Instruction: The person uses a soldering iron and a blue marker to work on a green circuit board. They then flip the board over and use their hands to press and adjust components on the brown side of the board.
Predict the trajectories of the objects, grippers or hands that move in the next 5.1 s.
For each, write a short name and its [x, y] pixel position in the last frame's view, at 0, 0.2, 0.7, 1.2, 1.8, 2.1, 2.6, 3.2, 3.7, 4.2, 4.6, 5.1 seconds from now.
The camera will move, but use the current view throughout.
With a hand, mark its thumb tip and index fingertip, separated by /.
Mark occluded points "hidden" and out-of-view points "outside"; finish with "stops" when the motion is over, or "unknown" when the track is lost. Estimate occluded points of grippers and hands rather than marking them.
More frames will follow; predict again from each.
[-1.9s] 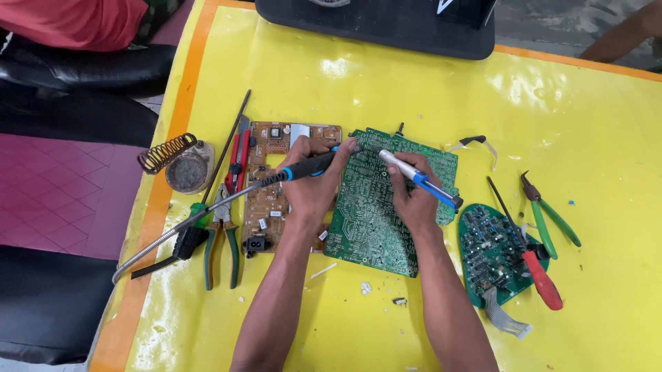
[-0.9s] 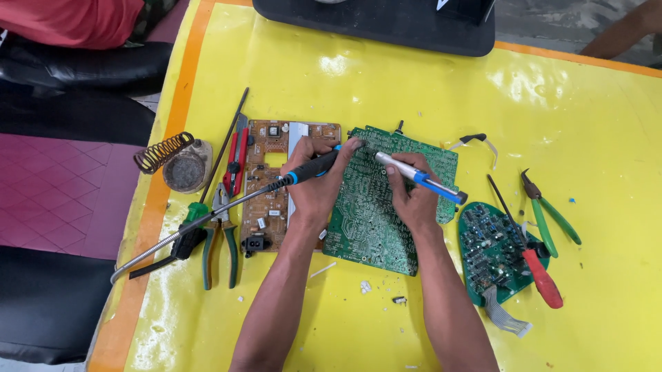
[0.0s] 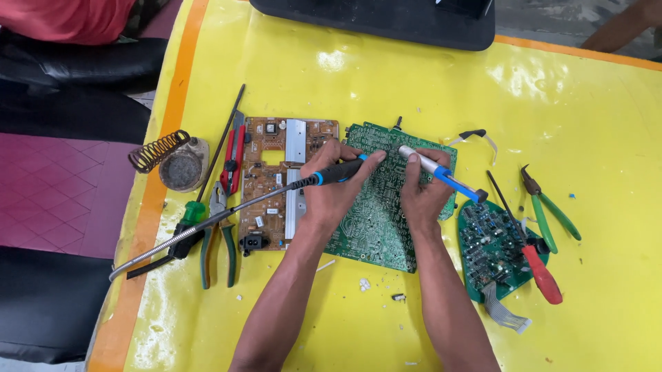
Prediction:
black and blue soldering iron: [339, 172] [348, 176] [351, 180] [352, 179] [355, 186] [357, 183] [356, 184] [357, 184] [356, 184] [350, 178] [354, 180] [364, 188]
blue and silver marker-like desoldering pump: [440, 172] [444, 172] [449, 172] [445, 171] [448, 168] [451, 168] [453, 168] [449, 168] [445, 166] [454, 170] [451, 170] [460, 169]
left hand: [377, 154]/[352, 161] [385, 158]/[358, 165] [391, 160]/[362, 170] [391, 159]/[363, 169] [392, 163]/[364, 174] [396, 162]/[368, 173] [394, 162]/[368, 173] [393, 162]/[370, 173] [398, 164]/[370, 174] [390, 163]/[364, 170] [395, 164]/[369, 171] [402, 169]/[379, 176]
right hand: [416, 153]/[418, 151] [421, 152]/[422, 151] [423, 153]/[423, 153] [426, 150]/[425, 150] [431, 151]/[432, 147] [432, 150]/[434, 148] [433, 151]/[434, 150] [430, 150]/[432, 146] [424, 148]/[425, 147] [432, 150]/[431, 151] [431, 151]/[428, 154] [436, 150]/[433, 153]

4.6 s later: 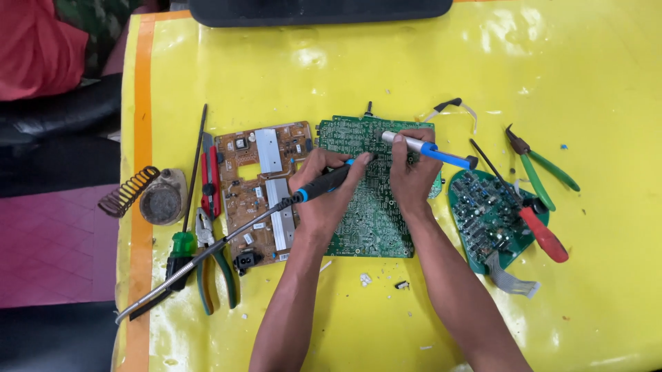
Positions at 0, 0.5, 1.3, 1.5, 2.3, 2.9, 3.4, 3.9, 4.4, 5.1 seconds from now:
black and blue soldering iron: [326, 182] [338, 188] [334, 204] [341, 191] [329, 188] [326, 187] [321, 184] [309, 181] [317, 186] [311, 187]
left hand: [364, 156]/[339, 170] [373, 160]/[350, 172] [372, 166]/[348, 183] [373, 160]/[350, 175] [359, 152]/[337, 170] [359, 156]/[338, 172] [356, 152]/[333, 168] [347, 153]/[324, 167] [351, 152]/[329, 169] [343, 153]/[319, 168]

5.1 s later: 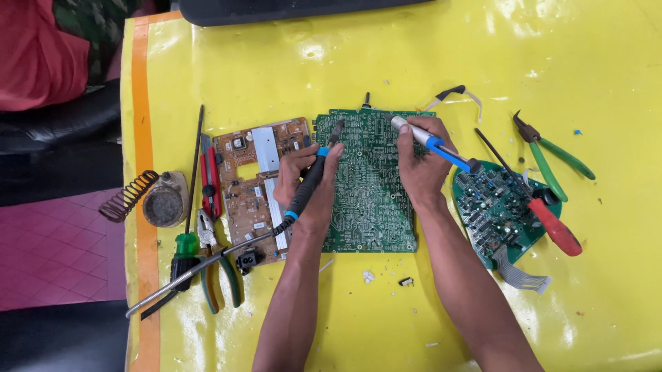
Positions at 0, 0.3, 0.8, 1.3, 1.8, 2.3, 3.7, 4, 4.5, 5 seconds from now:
black and blue soldering iron: [308, 185] [308, 184] [294, 180] [286, 180] [282, 179] [280, 178] [279, 180] [275, 180] [281, 180] [284, 181]
blue and silver marker-like desoldering pump: [431, 142] [432, 140] [414, 145] [398, 149] [397, 149] [398, 149] [408, 146] [416, 144] [433, 136] [455, 130]
left hand: [340, 149]/[315, 166] [339, 147]/[316, 166] [327, 143]/[304, 158] [316, 143]/[295, 158] [317, 142]/[294, 160] [316, 141]/[292, 159] [316, 141]/[294, 160] [317, 142]/[295, 161] [321, 142]/[299, 160] [323, 143]/[302, 161]
right hand: [405, 122]/[405, 121] [404, 124]/[406, 119] [387, 128]/[391, 127] [369, 137]/[374, 130] [373, 133]/[377, 126] [369, 137]/[374, 128] [380, 134]/[382, 132] [387, 133]/[390, 130] [402, 126]/[403, 126] [423, 121]/[423, 124]

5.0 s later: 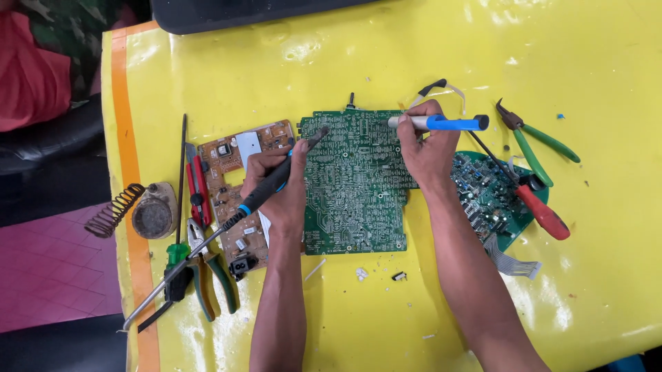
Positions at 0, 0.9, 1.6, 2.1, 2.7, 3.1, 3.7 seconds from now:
black and blue soldering iron: [268, 186] [273, 185] [278, 181] [276, 180] [281, 181] [287, 184] [287, 183]
blue and silver marker-like desoldering pump: [435, 123] [439, 121] [428, 123] [431, 124] [441, 119] [447, 119] [450, 118]
left hand: [305, 145]/[285, 164] [312, 146]/[293, 163] [323, 152]/[300, 166] [320, 149]/[299, 164] [328, 151]/[307, 166] stops
right hand: [403, 117]/[404, 119] [404, 117]/[406, 120] [390, 124]/[391, 126] [396, 121]/[398, 124] [404, 118]/[405, 122] [411, 116]/[413, 119] [414, 116]/[415, 121]

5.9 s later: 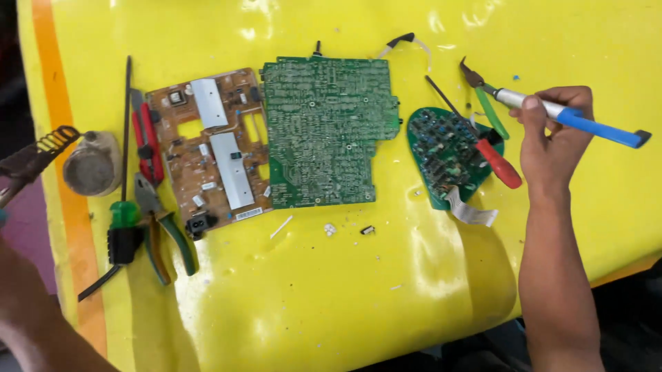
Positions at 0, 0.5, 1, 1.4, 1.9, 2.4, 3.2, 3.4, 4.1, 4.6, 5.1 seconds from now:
blue and silver marker-like desoldering pump: [566, 116] [532, 137] [503, 125] [493, 123] stops
large green and brown circuit board: [326, 131] [326, 131] [326, 131] [326, 131] [350, 125] [346, 119] [440, 30] [406, 69] [359, 131] stops
right hand: [530, 96]/[542, 98] [513, 135]/[519, 119] [533, 126]/[491, 121] [503, 126]/[478, 104] [332, 216]/[328, 166] [347, 185]/[326, 154] [522, 68]/[541, 56] [453, 142]/[445, 119] [385, 195]/[382, 206] [386, 198]/[367, 199] [394, 184]/[387, 169]

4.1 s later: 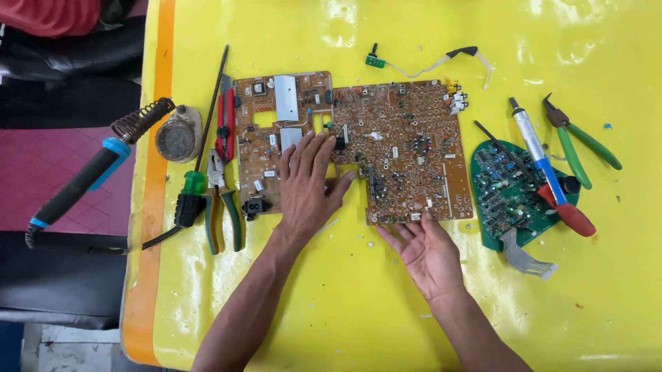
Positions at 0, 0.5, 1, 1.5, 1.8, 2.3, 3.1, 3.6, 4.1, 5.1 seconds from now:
white ribbon cable with small green knob board: [432, 67] [432, 67] [432, 67] [432, 67] [424, 72] [447, 63] [422, 96] [433, 94] [427, 83] [427, 89]
left hand: [357, 172]/[334, 139] [360, 176]/[351, 145] [372, 182]/[364, 157] [413, 159]/[396, 131] [405, 156]/[392, 134] [372, 118]/[365, 106] [365, 104]/[360, 93] stops
right hand: [423, 214]/[418, 225] [424, 217]/[404, 216] [436, 205]/[429, 189] [490, 98]/[493, 82] [410, 65]/[415, 51] [394, 79]/[393, 76] [437, 103]/[431, 89] [483, 92]/[478, 66] [469, 83]/[470, 80] [472, 81]/[459, 81]

